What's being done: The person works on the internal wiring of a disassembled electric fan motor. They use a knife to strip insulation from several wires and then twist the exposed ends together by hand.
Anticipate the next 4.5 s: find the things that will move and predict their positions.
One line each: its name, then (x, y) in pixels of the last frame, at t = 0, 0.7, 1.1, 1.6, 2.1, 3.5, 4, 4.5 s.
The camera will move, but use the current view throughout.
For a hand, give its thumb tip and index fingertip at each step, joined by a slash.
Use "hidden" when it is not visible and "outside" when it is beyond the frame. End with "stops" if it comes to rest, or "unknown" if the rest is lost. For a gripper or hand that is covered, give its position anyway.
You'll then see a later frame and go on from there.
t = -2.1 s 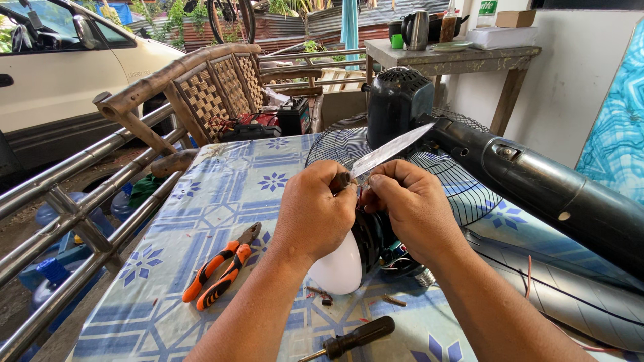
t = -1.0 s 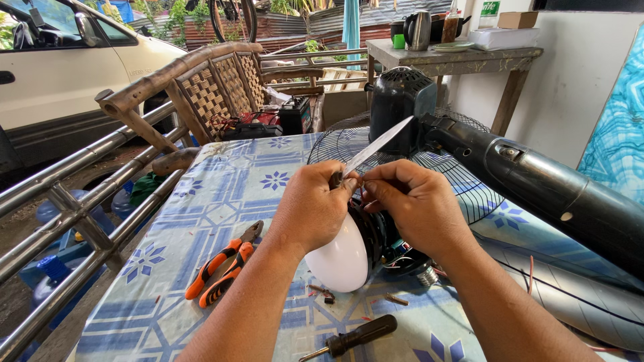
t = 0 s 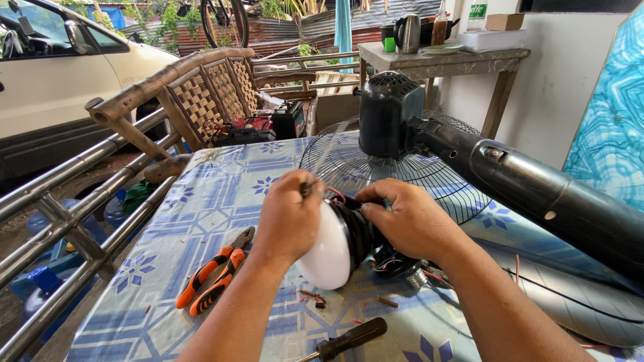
steel knife: (317, 169) (261, 169) (289, 181) (284, 177) (341, 157) (309, 183) (278, 168) (246, 166)
white dome lamp with black housing: (339, 241) (318, 235) (321, 234) (328, 228) (341, 238) (339, 221) (320, 232) (320, 232)
long red wire: (517, 273) (517, 273) (517, 273) (517, 273) (435, 277) (374, 158) (327, 202) (332, 199)
black lamp base with circuit board: (394, 264) (394, 264) (394, 264) (394, 264) (394, 264) (398, 247) (368, 262) (376, 260)
left hand: (321, 182)/(319, 191) (283, 181)/(293, 192) (329, 204)/(298, 215) (322, 202)/(292, 213) (341, 187)/(309, 186) (314, 194)/(308, 197) (298, 194)/(304, 204) (274, 188)/(279, 200)
right hand: (366, 210)/(360, 201) (339, 246)/(334, 204) (335, 236)/(335, 198) (414, 184)/(411, 182) (434, 298)/(437, 285) (389, 171)/(380, 174) (351, 225)/(344, 219) (378, 210)/(363, 214)

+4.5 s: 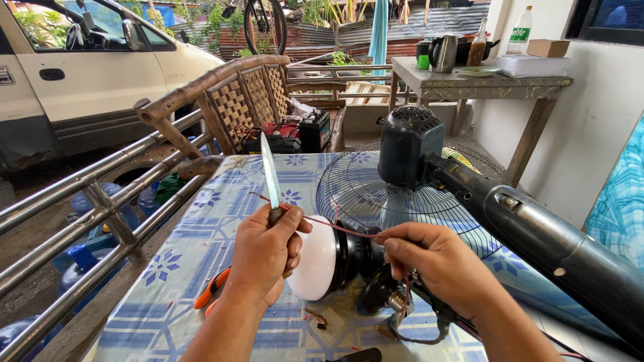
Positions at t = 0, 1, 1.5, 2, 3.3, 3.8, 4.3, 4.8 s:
steel knife: (273, 189) (292, 189) (337, 224) (304, 200) (377, 224) (380, 229) stops
long red wire: (347, 231) (351, 234) (368, 219) (374, 219) (348, 221) (350, 221) (347, 224) (349, 215)
black lamp base with circuit board: (382, 293) (389, 291) (396, 296) (399, 295) (388, 297) stops
left hand: (296, 211)/(298, 222) (315, 214)/(322, 224) (349, 231)/(352, 223) (322, 221)/(326, 225) (367, 248)/(354, 196) (370, 259)/(372, 215) (372, 264)/(374, 218) (370, 264)/(374, 221)
right hand: (390, 244)/(375, 244) (382, 262)/(377, 250) (395, 236)/(388, 235) (406, 225)/(404, 215) (380, 235)/(370, 237) (376, 235)/(367, 242) (381, 236)/(372, 240) (375, 234)/(368, 242)

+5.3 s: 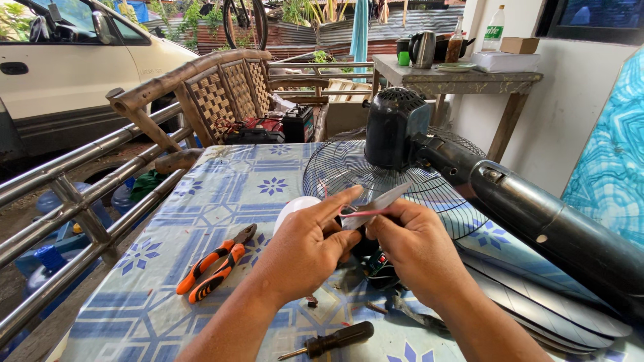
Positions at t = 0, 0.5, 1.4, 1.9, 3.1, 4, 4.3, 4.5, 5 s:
steel knife: (367, 209) (379, 209) (378, 217) (374, 223) (371, 223) (370, 227) (371, 222) (373, 228) (315, 217)
long red wire: (354, 213) (351, 183) (346, 216) (349, 219) (361, 211) (364, 212) (351, 195) (354, 220) (353, 218)
left hand: (352, 241)/(360, 193) (373, 231)/(361, 226) (367, 234)/(357, 253) (364, 239)/(353, 260) (365, 241)/(356, 261) (364, 243)/(354, 265) (365, 240)/(359, 263) (366, 243)/(359, 267) (343, 236)/(347, 226)
right hand: (372, 221)/(361, 224) (383, 212)/(373, 214) (381, 226)/(369, 228) (379, 221)/(369, 223) (377, 231)/(367, 229) (380, 225)/(370, 218) (375, 232)/(365, 228) (382, 222)/(372, 218) (374, 233)/(368, 232)

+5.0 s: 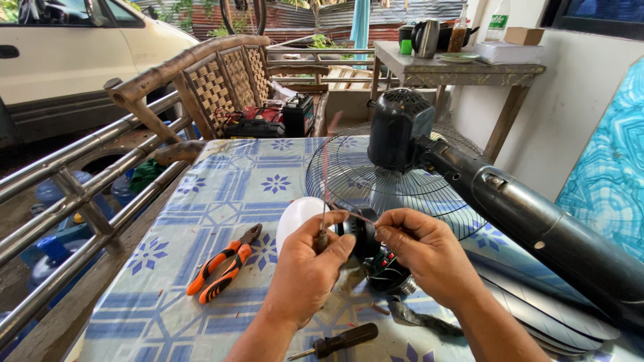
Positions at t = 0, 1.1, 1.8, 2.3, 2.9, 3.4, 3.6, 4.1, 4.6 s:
steel knife: (324, 216) (320, 208) (390, 222) (375, 223) (389, 221) (386, 223) (386, 221) (386, 222) (383, 218)
long red wire: (360, 217) (358, 229) (353, 216) (344, 218) (347, 214) (354, 221) (359, 206) (351, 216) (355, 214)
left hand: (351, 236)/(354, 225) (348, 225)/(350, 239) (376, 251)/(370, 206) (365, 252)/(363, 207) (372, 249)/(371, 210) (369, 248)/(363, 246) (374, 244)/(367, 243) (372, 246)/(366, 255) (368, 246)/(369, 255)
right hand: (381, 232)/(375, 231) (372, 238)/(368, 234) (387, 223)/(381, 232) (377, 223)/(372, 230) (384, 226)/(378, 233) (389, 222)/(378, 223) (385, 221)/(374, 225) (384, 234)/(373, 235) (377, 230)/(365, 233)

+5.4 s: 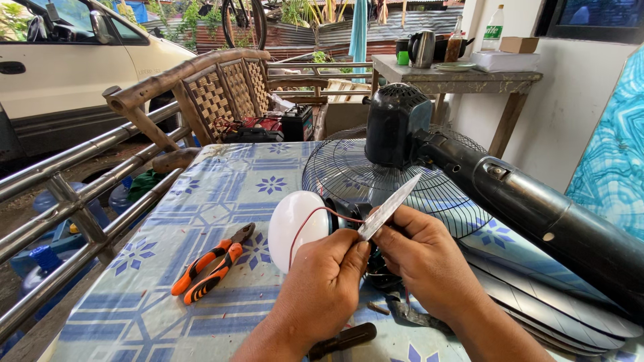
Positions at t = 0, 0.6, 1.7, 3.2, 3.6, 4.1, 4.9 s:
steel knife: (378, 218) (375, 218) (317, 209) (378, 221) (374, 220) (371, 217) (372, 225)
long red wire: (344, 217) (354, 204) (354, 240) (340, 220) (336, 211) (341, 208) (348, 212)
left hand: (365, 244)/(362, 260) (364, 246)/(365, 265) (346, 228)/(340, 249) (365, 249)/(352, 198) (363, 247)/(346, 188) (360, 246)/(349, 196) (362, 251)/(359, 203)
right hand: (378, 227)/(366, 232) (378, 219)/(365, 218) (368, 237)/(359, 237) (381, 223)/(369, 228) (376, 230)/(361, 230) (379, 223)/(365, 222) (376, 225)/(365, 228)

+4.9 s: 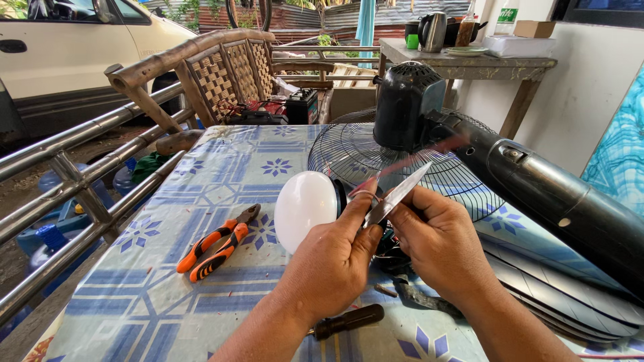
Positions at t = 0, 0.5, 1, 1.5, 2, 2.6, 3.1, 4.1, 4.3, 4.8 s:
steel knife: (386, 204) (388, 202) (388, 203) (389, 200) (388, 198) (390, 200) (386, 194) (327, 191) (330, 170) (389, 198)
long red wire: (360, 191) (359, 197) (357, 189) (358, 179) (357, 183) (365, 179) (359, 186) (365, 210) (336, 189) (352, 191)
left hand: (376, 230)/(373, 182) (377, 229)/(371, 179) (377, 228)/(378, 183) (379, 227)/(378, 182) (377, 227)/(376, 183) (378, 226)/(375, 183) (375, 224)/(384, 199) (357, 198)/(355, 216) (352, 201)/(345, 214) (373, 223)/(374, 207)
right hand: (389, 205)/(377, 209) (388, 206)/(376, 210) (391, 211)/(377, 208) (392, 203)/(378, 196) (386, 208)/(374, 207) (400, 198)/(387, 190) (393, 208)/(384, 207) (382, 214)/(373, 215) (371, 227)/(364, 224) (386, 203)/(374, 207)

